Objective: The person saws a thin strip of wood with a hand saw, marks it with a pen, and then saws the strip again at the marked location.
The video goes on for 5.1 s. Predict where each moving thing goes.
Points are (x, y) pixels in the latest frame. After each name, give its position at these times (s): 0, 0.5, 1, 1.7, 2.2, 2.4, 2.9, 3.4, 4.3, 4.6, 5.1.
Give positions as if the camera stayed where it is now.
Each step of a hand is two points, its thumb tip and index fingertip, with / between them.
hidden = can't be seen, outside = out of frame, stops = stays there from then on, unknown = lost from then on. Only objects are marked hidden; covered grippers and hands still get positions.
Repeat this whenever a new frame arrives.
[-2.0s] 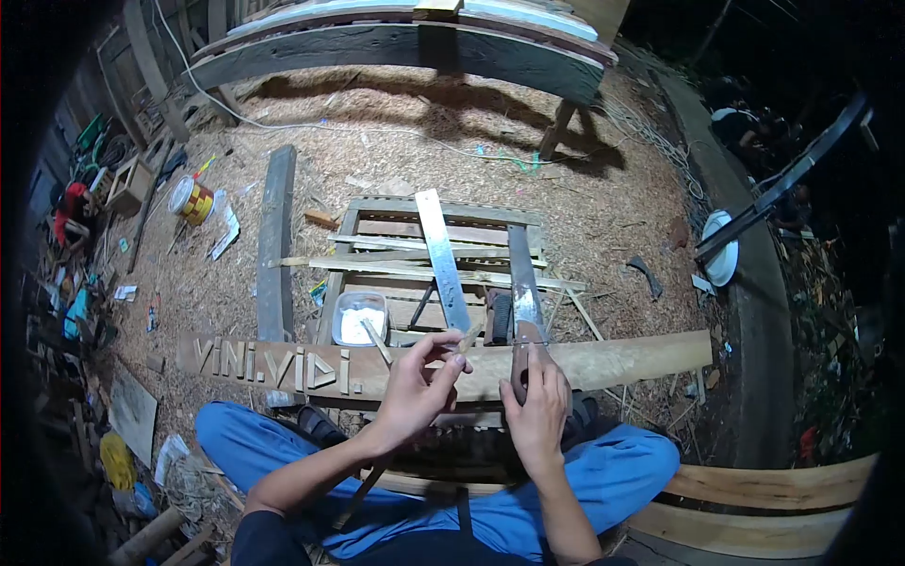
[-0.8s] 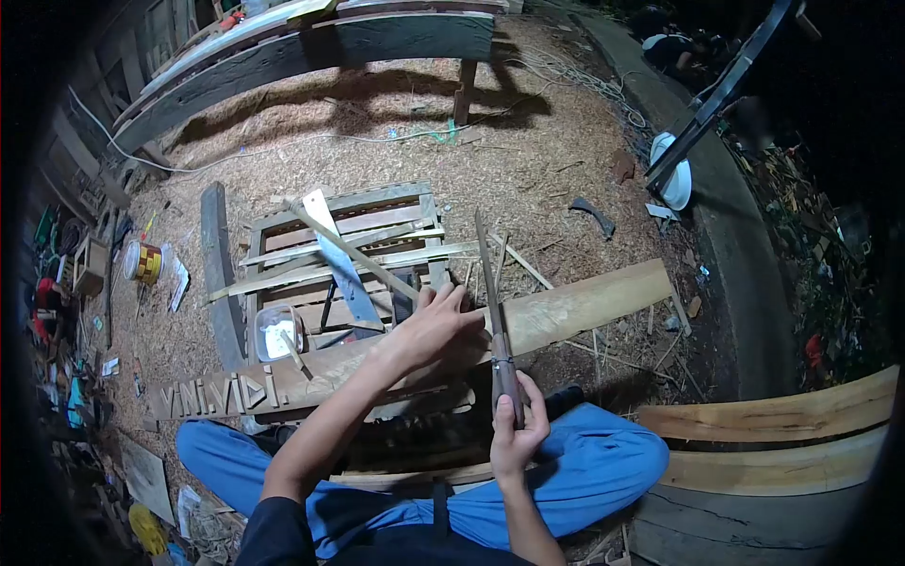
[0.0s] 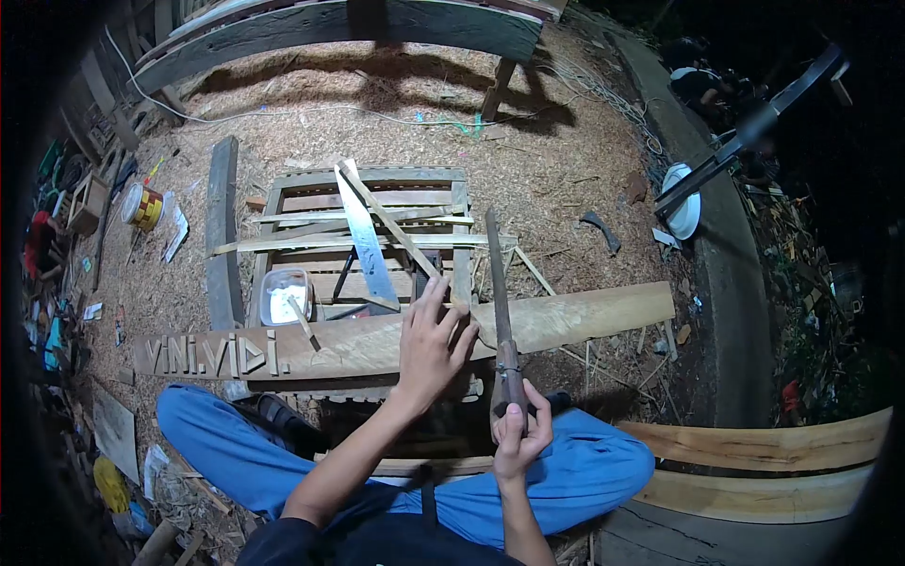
hand saw with wooden handle: (502, 323) (489, 327) (497, 326) (501, 323) (490, 329) (493, 328) (482, 337) stops
left hand: (473, 323)/(462, 305) (473, 325)/(463, 305) (480, 339)/(466, 308) (481, 336)/(481, 301) (477, 336)/(475, 306) (477, 331)/(474, 306) (474, 329)/(470, 304) (473, 334)/(465, 294) stops
right hand: (512, 401)/(523, 378) (510, 408)/(516, 383) (518, 407)/(525, 382) (522, 402)/(527, 379) (508, 408)/(514, 384) (509, 407)/(515, 384) (493, 411)/(504, 389) (495, 411)/(505, 390) (498, 416)/(505, 395) (497, 418)/(506, 399) (497, 423)/(505, 403)

